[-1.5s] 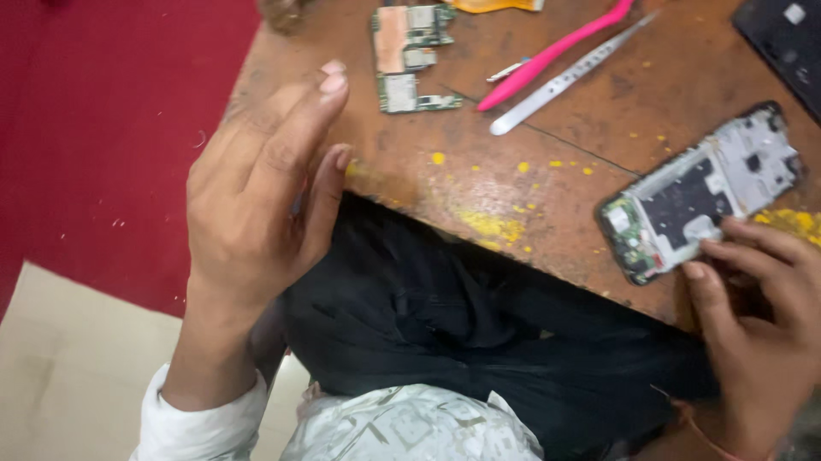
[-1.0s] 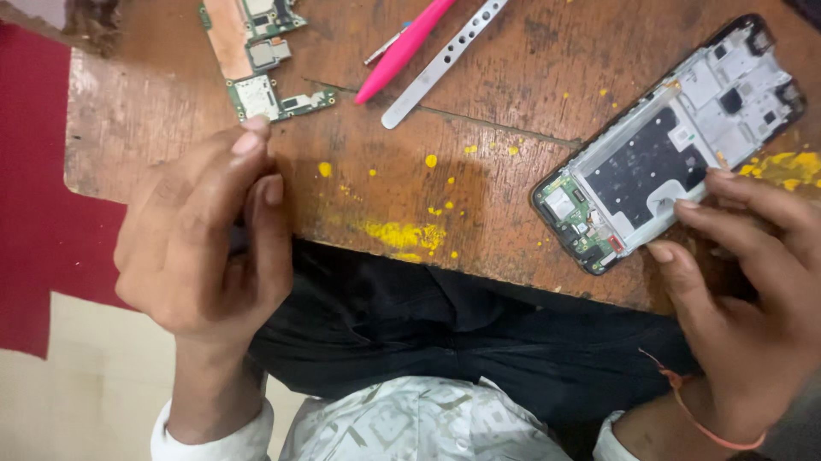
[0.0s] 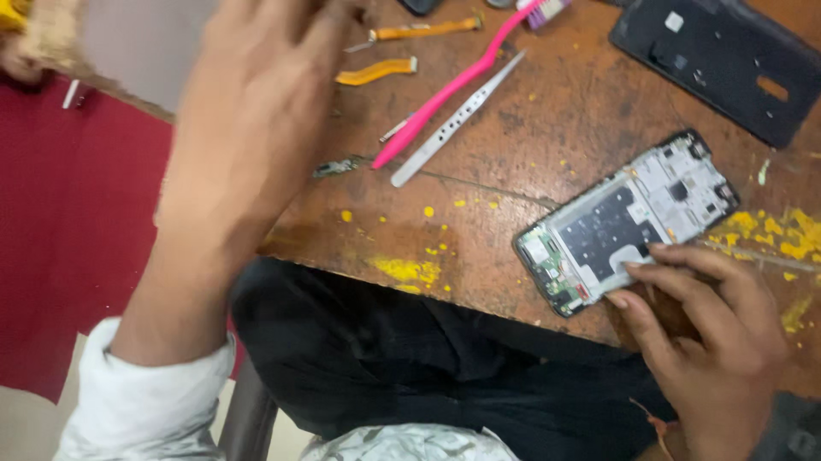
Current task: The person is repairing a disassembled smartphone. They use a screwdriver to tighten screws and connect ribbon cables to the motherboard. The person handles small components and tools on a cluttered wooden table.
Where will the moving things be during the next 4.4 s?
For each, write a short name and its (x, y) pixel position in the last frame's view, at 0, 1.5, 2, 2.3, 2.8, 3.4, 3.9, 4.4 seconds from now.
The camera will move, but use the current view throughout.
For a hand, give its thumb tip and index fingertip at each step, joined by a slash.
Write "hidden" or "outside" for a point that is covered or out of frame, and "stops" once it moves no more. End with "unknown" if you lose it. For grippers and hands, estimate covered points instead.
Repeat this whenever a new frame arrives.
straight orange ribbon cable: hidden hidden hidden hidden hidden (584, 154) (672, 268) (668, 264)
right hand: (618, 297)/(648, 271) (627, 278)/(658, 250) (628, 278)/(657, 259) (635, 291)/(662, 262) (628, 292)/(658, 271) (660, 299)/(686, 278) (621, 301)/(730, 225) (617, 284)/(732, 222)

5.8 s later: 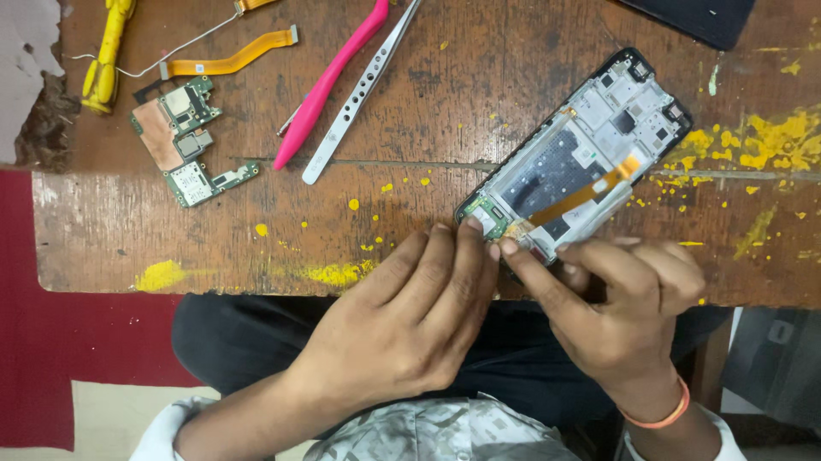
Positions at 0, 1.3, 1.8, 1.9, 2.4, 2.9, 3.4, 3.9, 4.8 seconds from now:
straight orange ribbon cable: (572, 201) (571, 206) (569, 204) (569, 203) (567, 200) (566, 201) (562, 188) stops
left hand: (461, 302)/(482, 239) (467, 291)/(480, 249) (468, 290)/(482, 243) (466, 297)/(480, 244) (473, 281)/(488, 241) (470, 287)/(484, 239) (478, 300)/(482, 246) (297, 167)/(321, 115) outside
right hand: (569, 252)/(509, 248) (554, 273)/(505, 257) (544, 270)/(516, 260) (543, 269)/(524, 258) (553, 266)/(527, 251) (538, 270)/(527, 244) (506, 297)/(508, 234) (504, 299)/(508, 240) (507, 294)/(516, 237)

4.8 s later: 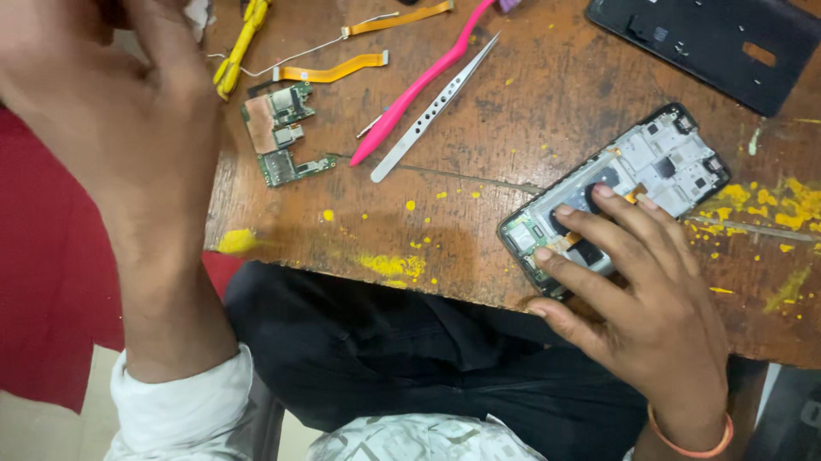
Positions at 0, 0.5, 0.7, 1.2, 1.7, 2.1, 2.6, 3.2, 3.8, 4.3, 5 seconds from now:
left hand: (135, 28)/(160, 29) (429, 114)/(435, 88) (471, 148)/(483, 124) (462, 125)/(469, 110) (502, 187)/(502, 166) (508, 265)/(511, 238) (521, 277)/(527, 246) (521, 287)/(521, 264) (490, 287)/(515, 244) (500, 293)/(507, 259) (495, 297)/(508, 258)

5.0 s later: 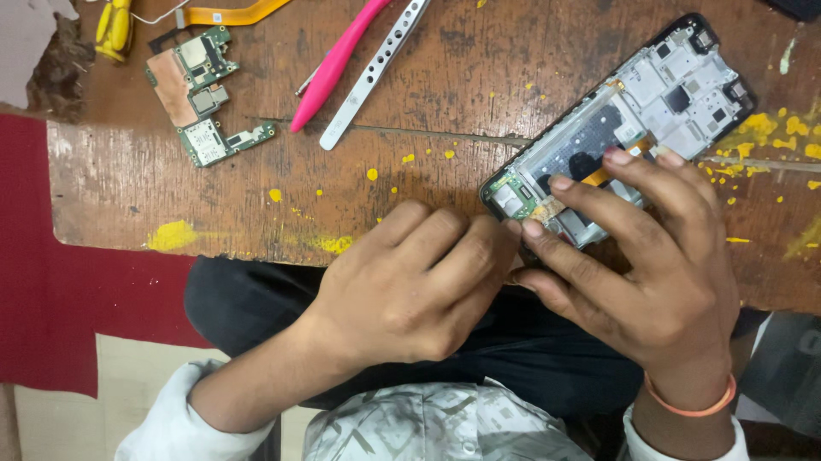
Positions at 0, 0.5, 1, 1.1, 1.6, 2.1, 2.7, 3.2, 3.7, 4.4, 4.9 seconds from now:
straight orange ribbon cable: (597, 177) (602, 175) (613, 174) (612, 175) (609, 179) (608, 176) (608, 173) (607, 172) (606, 170) (606, 169) (629, 143)
yellow screwdriver: (117, 15) (117, 15) (256, 104) (281, 119) (398, 193) (447, 115) (477, 133) (498, 161) (493, 158) (492, 161) (588, 183)
left hand: (490, 273)/(504, 227) (269, 120)/(273, 80) outside (134, 8)/outside (470, 253)/(509, 200) (476, 174)/(374, 0) (491, 192)/(451, 38) (489, 214)/(480, 102) (485, 211)/(475, 103) (486, 209)/(476, 103) (544, 264)/(610, 213)
right hand: (519, 276)/(532, 227) (522, 272)/(534, 226) (531, 280)/(541, 234) (528, 279)/(538, 232) (524, 288)/(537, 241) (524, 292)/(534, 241) (522, 289)/(531, 236) (521, 287)/(531, 238) (520, 286)/(533, 236) (522, 285)/(531, 233) (529, 281)/(554, 239)

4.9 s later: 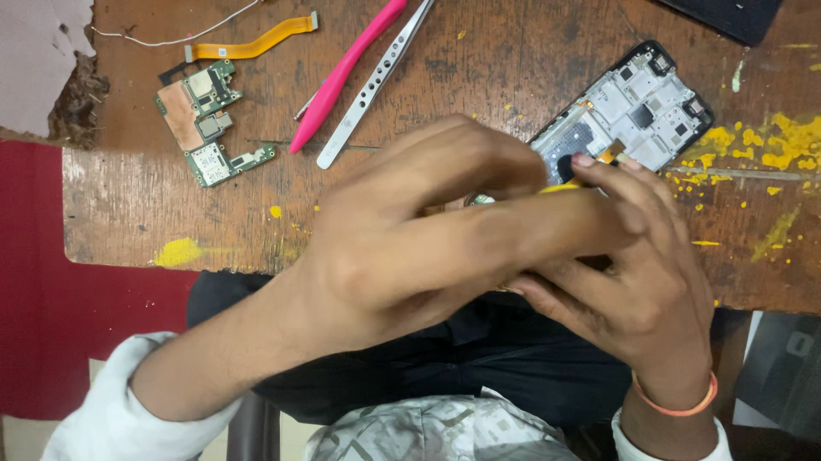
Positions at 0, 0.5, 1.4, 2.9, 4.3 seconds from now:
yellow screwdriver: (557, 190) (560, 214) (567, 260) hidden hidden
left hand: (525, 264)/(572, 212) (570, 298)/(626, 206) (550, 287)/(603, 235) (563, 311)/(605, 234) (561, 300)/(628, 257)
right hand: (516, 287)/(537, 246) (510, 279)/(540, 219) (510, 284)/(530, 237) (512, 273)/(553, 206) (514, 284)/(550, 217)

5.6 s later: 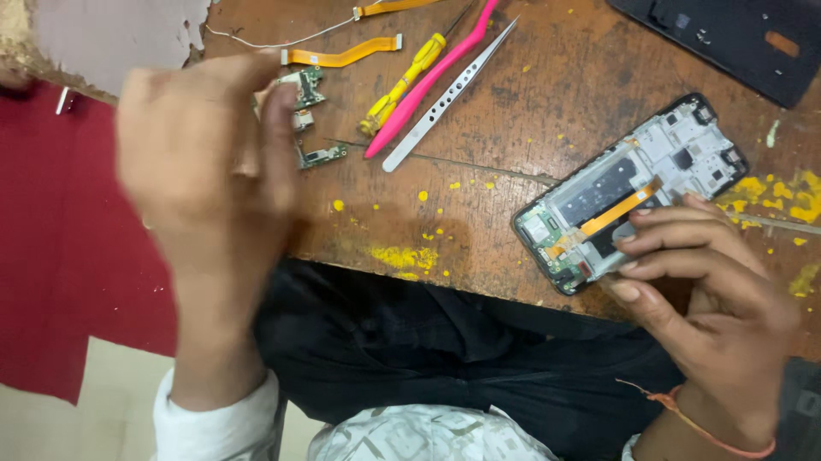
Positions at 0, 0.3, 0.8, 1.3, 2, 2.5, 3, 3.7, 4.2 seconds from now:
S-bent orange ribbon cable: (343, 58) (343, 58) (343, 58) (343, 58) (378, 55) (383, 63) (490, 128) (671, 236) (676, 200)
green motherboard with copper shield: (298, 120) (298, 120) (292, 120) (278, 104) (292, 134) stops
left hand: (270, 119)/(268, 78) (317, 177)/(253, 108) (330, 170)/(233, 80) (313, 150)/(231, 76) (351, 44)/(335, 37) (368, 40)/(343, 23) outside (641, 240)/(702, 195) (592, 196)/(620, 169)
right hand: (612, 280)/(632, 268) (631, 271)/(648, 259) (632, 266)/(650, 262) (653, 266)/(668, 258) (754, 251)/(776, 225) (742, 246)/(755, 231) (741, 250)/(751, 238) (683, 266)/(695, 229) (751, 215)/(735, 196)

